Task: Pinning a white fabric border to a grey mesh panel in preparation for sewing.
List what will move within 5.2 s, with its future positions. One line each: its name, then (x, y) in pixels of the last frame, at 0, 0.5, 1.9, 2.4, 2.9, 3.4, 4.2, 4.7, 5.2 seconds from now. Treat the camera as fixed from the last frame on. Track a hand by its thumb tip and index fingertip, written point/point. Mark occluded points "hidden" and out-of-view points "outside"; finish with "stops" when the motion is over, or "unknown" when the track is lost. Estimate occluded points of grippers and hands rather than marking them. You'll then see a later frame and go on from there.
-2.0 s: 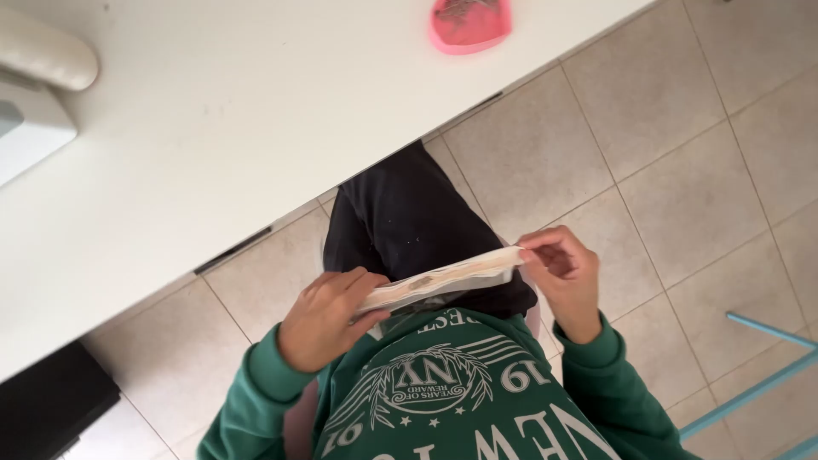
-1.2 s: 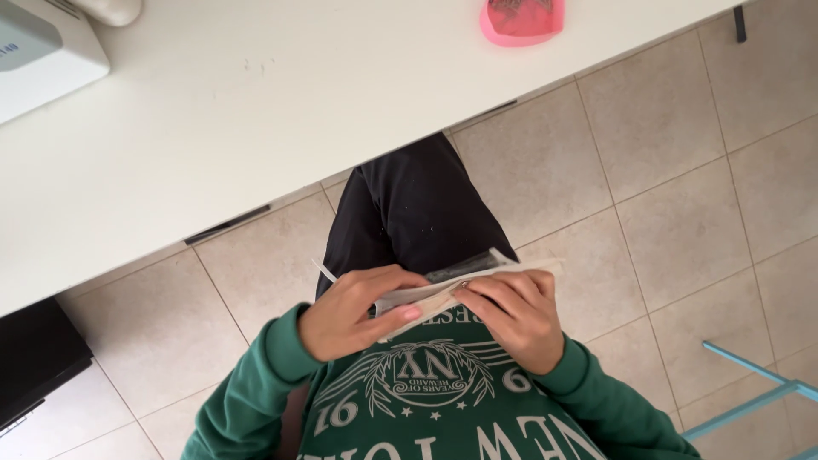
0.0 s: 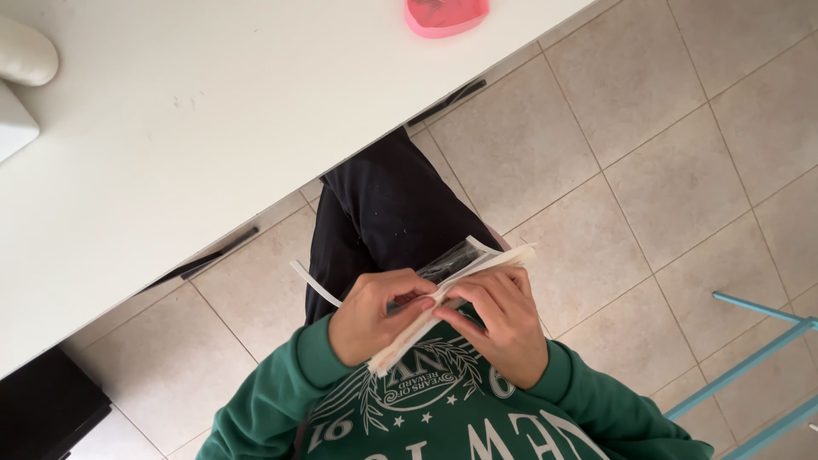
grey mesh panel with white fabric border: (442, 287) (449, 284) (450, 283) (458, 280) (458, 278) (448, 282) (465, 287) (463, 293) (468, 285)
left hand: (436, 300)/(440, 300) (436, 297)/(442, 294) (411, 278)/(420, 284) (450, 273)/(459, 265) (452, 271)/(461, 259) (413, 273)/(434, 279) (457, 281)/(453, 279) (465, 279)/(466, 275) (458, 276)/(462, 276)
right hand: (430, 309)/(450, 296) (458, 291)/(468, 293) (489, 267)/(484, 256) (490, 261)/(487, 262) (476, 261)/(476, 261) (474, 267)/(474, 265) (472, 276)/(475, 274) (472, 275)/(479, 276) (486, 276)/(488, 275)

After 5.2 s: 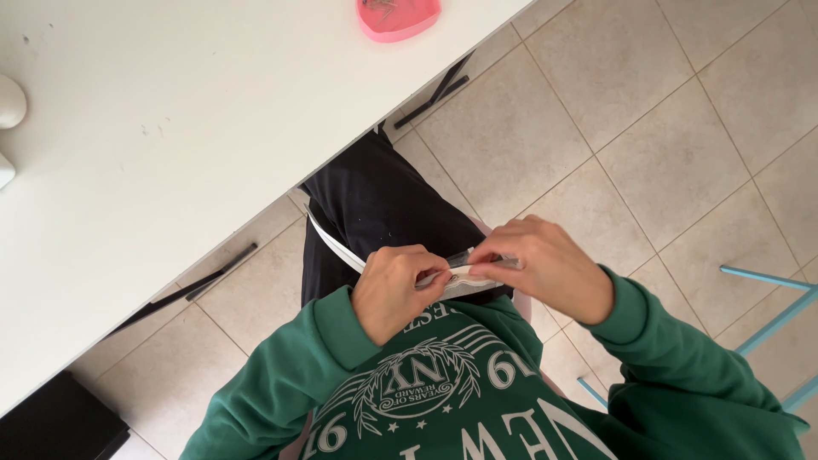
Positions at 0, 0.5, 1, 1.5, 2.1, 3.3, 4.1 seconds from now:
metal sewing pin: hidden hidden hidden hidden (399, 10) hidden (446, 288)
right hand: (470, 271)/(473, 269) (473, 265)/(475, 265) (427, 30)/(439, 33) outside (412, 3)/(422, 7) (453, 311)/(455, 313) (450, 299)/(449, 291)

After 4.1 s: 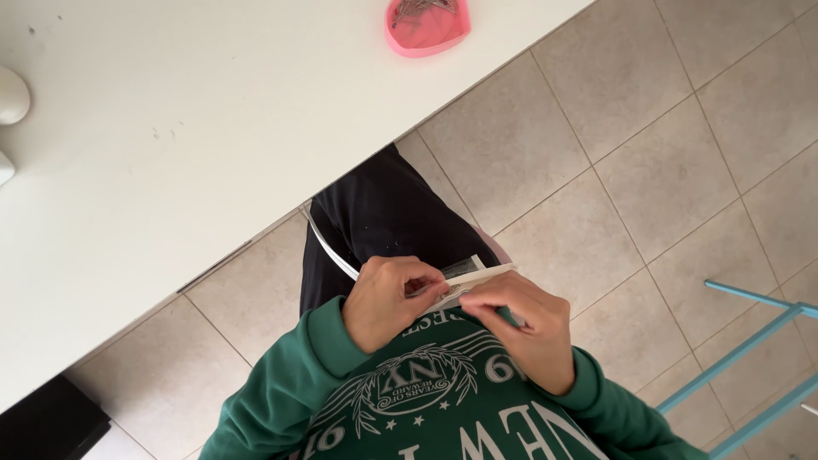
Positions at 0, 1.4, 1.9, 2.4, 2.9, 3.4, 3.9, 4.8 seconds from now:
grey mesh panel with white fabric border: (450, 289) (442, 271) (455, 276) (451, 293) (451, 299) (453, 301) (452, 301) (450, 293)
right hand: (461, 308)/(460, 300) (474, 287)/(470, 288) (477, 280)/(471, 279) (474, 283)/(467, 286) (469, 285)/(470, 291) (474, 278)/(474, 277) (467, 281)/(472, 281) (507, 268)/(508, 269)

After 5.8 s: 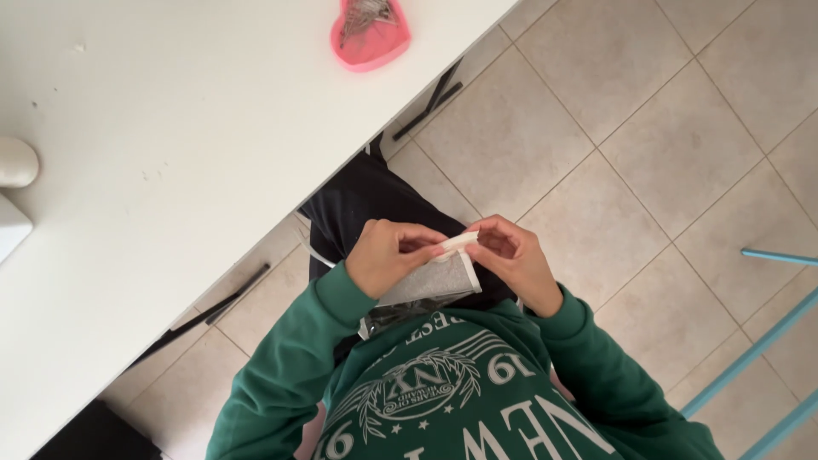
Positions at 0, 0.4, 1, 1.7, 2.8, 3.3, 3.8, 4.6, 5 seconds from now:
left hand: (447, 247)/(449, 238) (450, 246)/(451, 239) (448, 249)/(448, 244) (465, 247)/(465, 242) (462, 244)/(462, 238) (465, 245)/(467, 239) (464, 240)/(467, 234) (454, 246)/(454, 241) (452, 246)/(453, 246)
right hand: (460, 248)/(465, 232) (456, 252)/(451, 246) (453, 249)/(450, 232) (476, 241)/(471, 237) (480, 239)/(487, 235) (482, 240)/(491, 239) (474, 242)/(483, 238) (472, 240)/(479, 237) (472, 248)/(477, 244)

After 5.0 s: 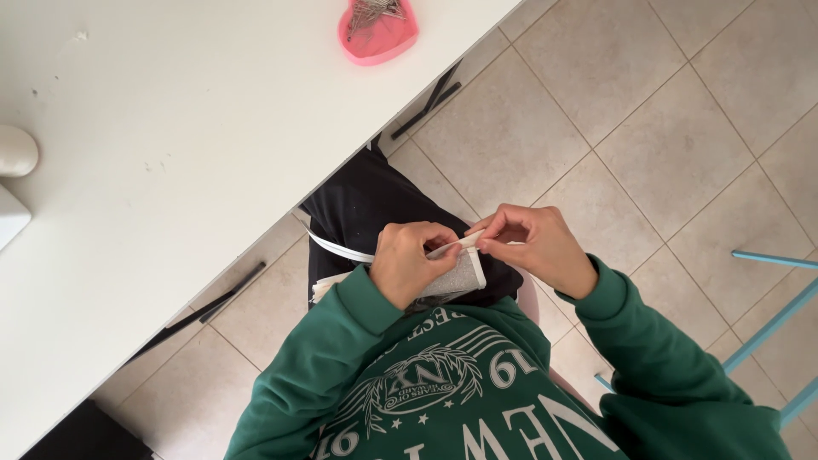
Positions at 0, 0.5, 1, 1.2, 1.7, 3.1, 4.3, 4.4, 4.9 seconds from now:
grey mesh panel with white fabric border: (442, 281) (444, 281) (451, 281) (451, 280) (392, 292) (376, 302) (379, 307) (379, 306) (436, 292)
left hand: (454, 245)/(455, 244) (456, 246)/(454, 245) (454, 244)/(454, 246) (456, 245)/(456, 247) (457, 316)/(461, 296) (455, 275)/(459, 271) (458, 279)/(462, 279) (456, 279)/(461, 279) (446, 272)/(459, 264)
right hand: (475, 247)/(480, 243) (478, 252)/(483, 244) (465, 255)/(473, 250) (466, 255)/(474, 249) (484, 294)/(480, 294) (476, 270)/(478, 269) (467, 268)/(469, 265) (466, 269)/(469, 265) (464, 268)/(457, 258)

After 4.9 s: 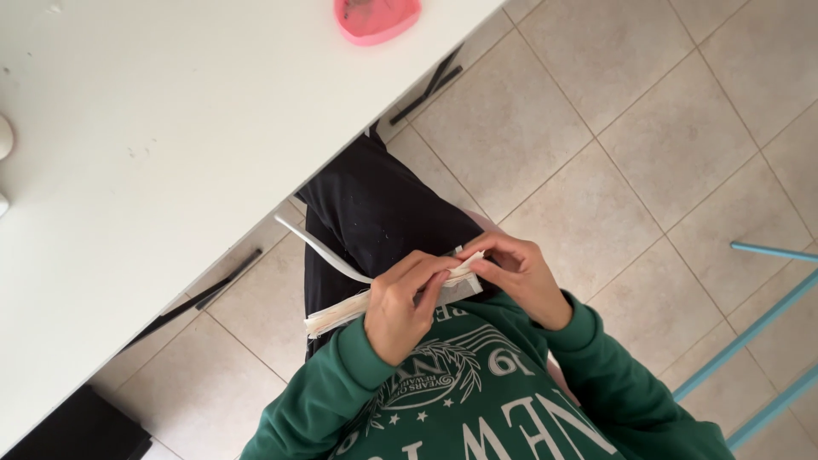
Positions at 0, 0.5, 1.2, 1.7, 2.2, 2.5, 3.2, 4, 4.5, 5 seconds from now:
grey mesh panel with white fabric border: (435, 287) (421, 280) (420, 272) (437, 276) (414, 280) (414, 279) (420, 279) (414, 276) (425, 276) (430, 274)
left hand: (446, 268)/(460, 260) (393, 295)/(396, 282) (388, 280)/(392, 267) (416, 284)/(422, 271) (410, 275)/(413, 261) (410, 277)/(410, 262) (407, 267)/(413, 265) (401, 263)/(394, 269) (420, 265)/(418, 261) (419, 265)/(419, 264)
right hand: (464, 264)/(457, 253) (491, 230)/(487, 231) outside/(425, 458) (430, 341)/(413, 347) (425, 269)/(422, 264) (427, 263)/(423, 263) (420, 258)/(418, 260) (428, 253)/(424, 252) (429, 258)/(424, 256) (444, 259)/(441, 258)

